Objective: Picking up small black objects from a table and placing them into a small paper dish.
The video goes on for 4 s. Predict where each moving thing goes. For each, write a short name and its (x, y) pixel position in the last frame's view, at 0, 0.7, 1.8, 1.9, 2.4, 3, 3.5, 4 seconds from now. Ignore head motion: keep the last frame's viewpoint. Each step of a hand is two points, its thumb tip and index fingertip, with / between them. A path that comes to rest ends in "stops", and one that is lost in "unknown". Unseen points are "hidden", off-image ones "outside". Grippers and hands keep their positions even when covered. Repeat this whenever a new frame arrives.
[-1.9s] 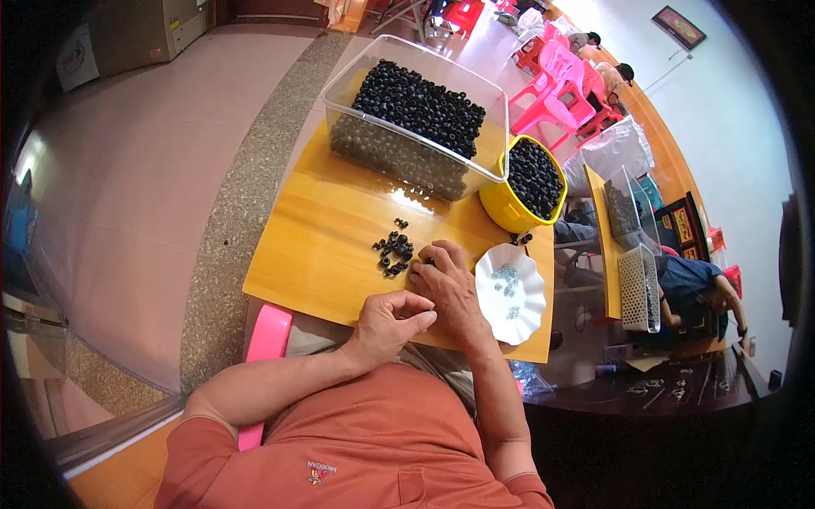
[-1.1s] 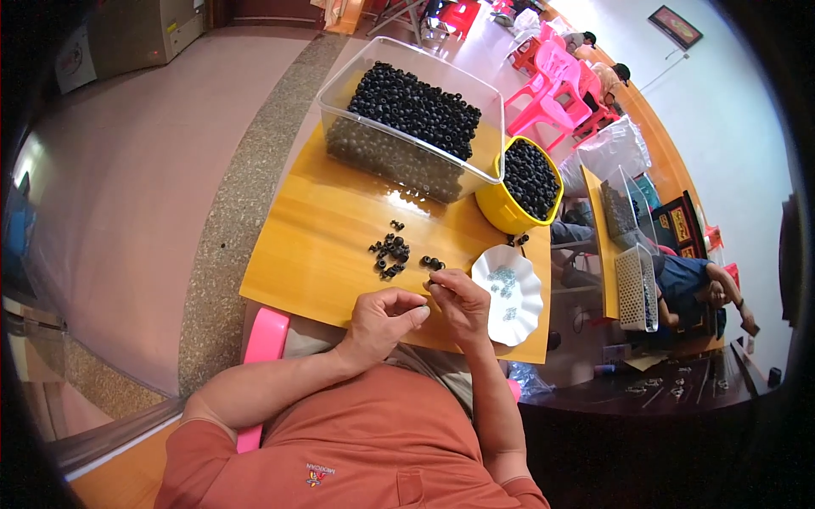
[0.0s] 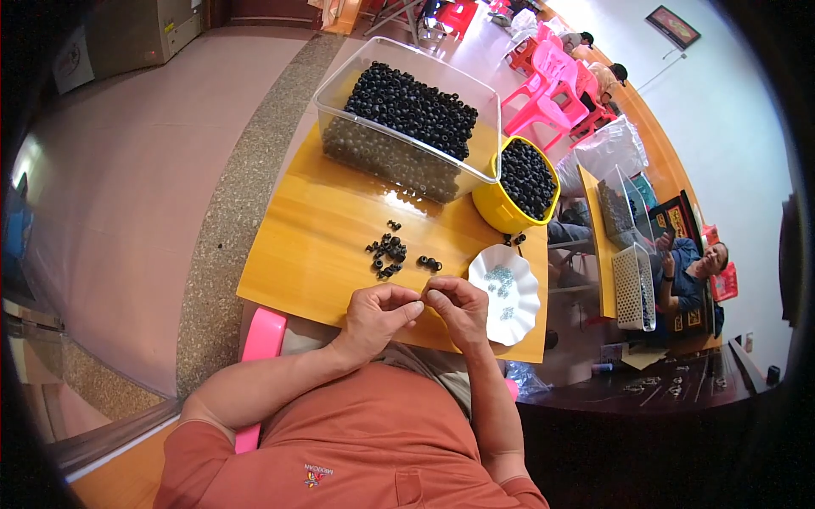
right hand: (431, 295)/(429, 285) (427, 299)/(426, 293) (427, 306)/(425, 298) (426, 307)/(424, 298) (428, 309)/(425, 302) (428, 310)/(426, 302) (431, 314)/(428, 304) (430, 313)/(427, 309)

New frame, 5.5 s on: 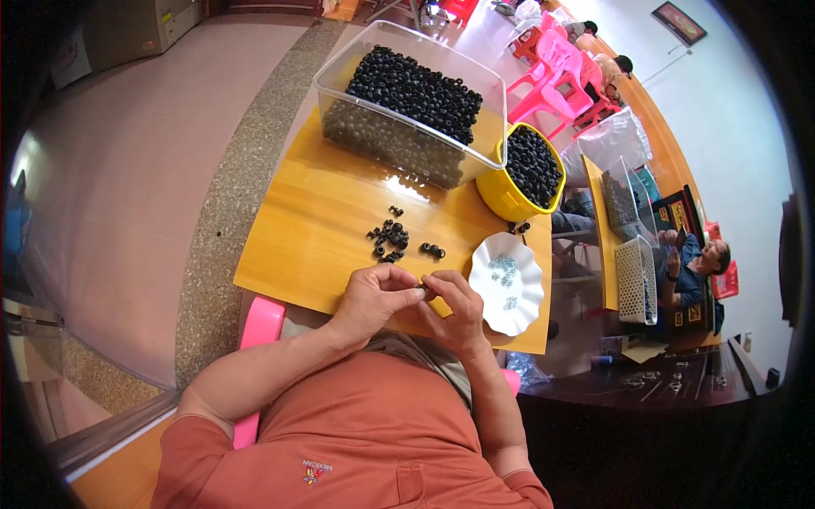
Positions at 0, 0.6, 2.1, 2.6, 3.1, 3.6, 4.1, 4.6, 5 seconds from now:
small black plastic ring: (423, 286) (419, 290) (422, 290) (425, 292) (509, 223) (561, 178) hidden hidden hidden
left hand: (419, 293)/(417, 284) (416, 295)/(413, 284) (416, 291)/(414, 284) (414, 289)/(413, 281) (421, 294)/(417, 291) (419, 295)/(416, 292) (418, 294)/(416, 293) (424, 304)/(422, 302) (432, 321)/(429, 318)
right hand: (421, 301)/(427, 279) (422, 303)/(425, 285) (419, 299)/(425, 281) (418, 297)/(425, 279) (543, 229)/(551, 215) (555, 183)/(560, 171) (563, 187)/(563, 181) (464, 259)/(466, 247) (436, 261)/(438, 247)

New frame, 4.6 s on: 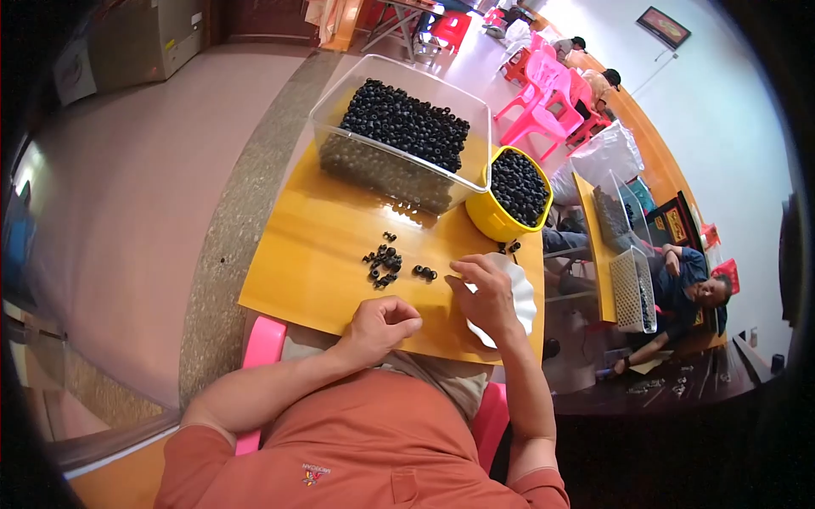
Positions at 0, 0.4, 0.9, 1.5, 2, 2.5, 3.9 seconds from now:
left hand: (418, 323)/(416, 321) (426, 338)/(423, 336) (426, 341)/(423, 339) (415, 312)/(414, 306) (413, 309)/(414, 304) (409, 305)/(410, 300) (414, 315)/(415, 310)
right hand: (454, 279)/(456, 267) (428, 281)/(429, 268) (424, 279)/(423, 263) (428, 294)/(434, 276) (415, 320)/(416, 303) (416, 317)/(417, 303) (509, 303)/(509, 294)

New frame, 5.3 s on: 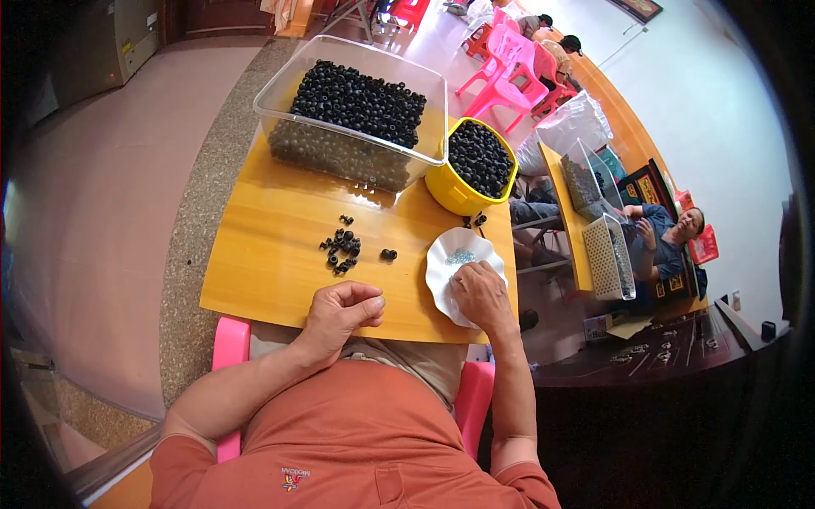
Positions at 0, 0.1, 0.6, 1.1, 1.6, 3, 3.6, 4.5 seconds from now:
right hand: (459, 281)/(462, 280) (460, 282)/(461, 279) (456, 284)/(459, 280) (459, 285)/(458, 278) (459, 285)/(457, 280) (455, 283)/(456, 280) (485, 274)/(484, 266) (485, 272)/(482, 266)

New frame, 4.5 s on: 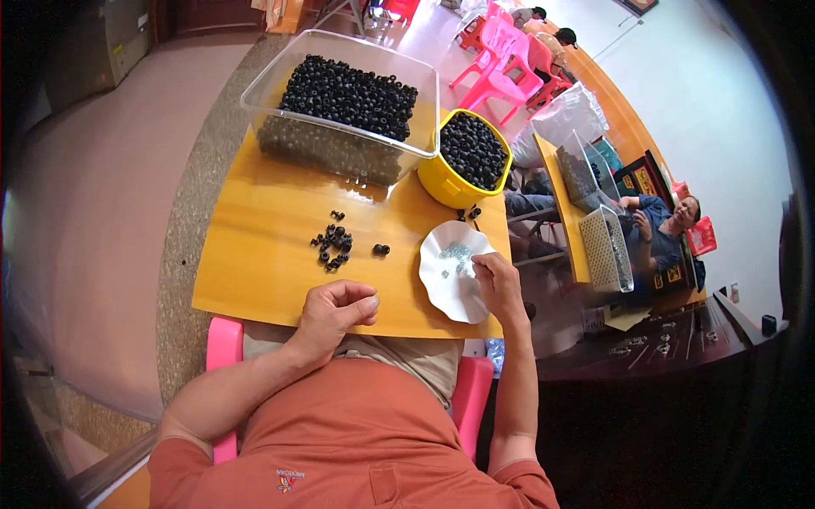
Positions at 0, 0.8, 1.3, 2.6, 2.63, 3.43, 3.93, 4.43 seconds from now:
tiny clear bluish disc: (472, 260) (468, 270) (390, 303) (390, 310) (389, 310) (388, 306) (384, 300) hidden
left hand: (374, 299)/(373, 294) (374, 301)/(373, 297) (377, 303)/(379, 298) (383, 314)/(382, 309) (383, 314)/(382, 310) (381, 311)/(382, 306) (377, 300)/(377, 295) (379, 304)/(381, 296)
right hand: (480, 267)/(477, 260) (470, 276)/(469, 268) (396, 306)/(395, 299) (393, 306)/(391, 309) (394, 307)/(392, 310) (389, 315)/(386, 306) (398, 290)/(400, 278) (391, 260)/(386, 244)

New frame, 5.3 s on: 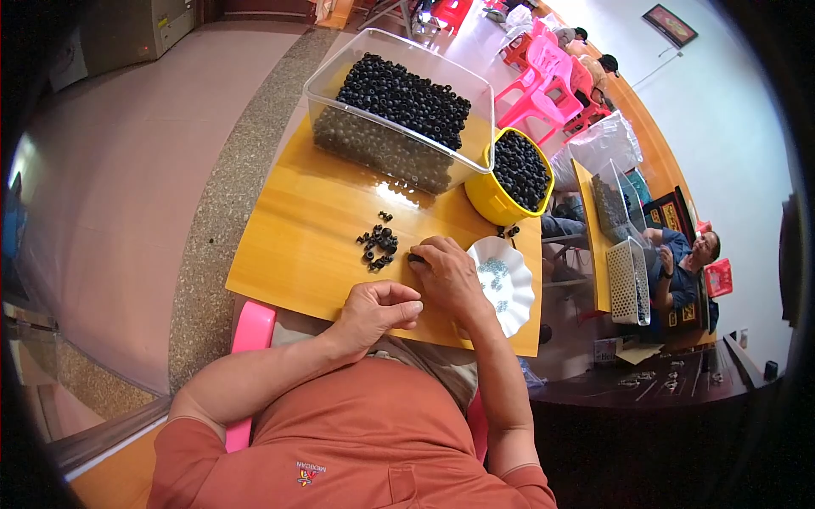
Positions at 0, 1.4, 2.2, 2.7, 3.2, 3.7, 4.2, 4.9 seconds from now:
small black plastic ring: (420, 260) (429, 257) (422, 259) (403, 253) stops
small black plastic piece: (387, 218) (387, 218) (387, 218) (387, 218) (384, 218) (407, 237) (434, 260) (436, 273)
right hand: (419, 264)/(419, 252) (424, 260)/(429, 248) (423, 264)/(423, 255) (414, 238)/(416, 225) (389, 221)/(391, 216) (414, 228)/(415, 219) (439, 262)/(435, 255) (439, 276)/(436, 266)

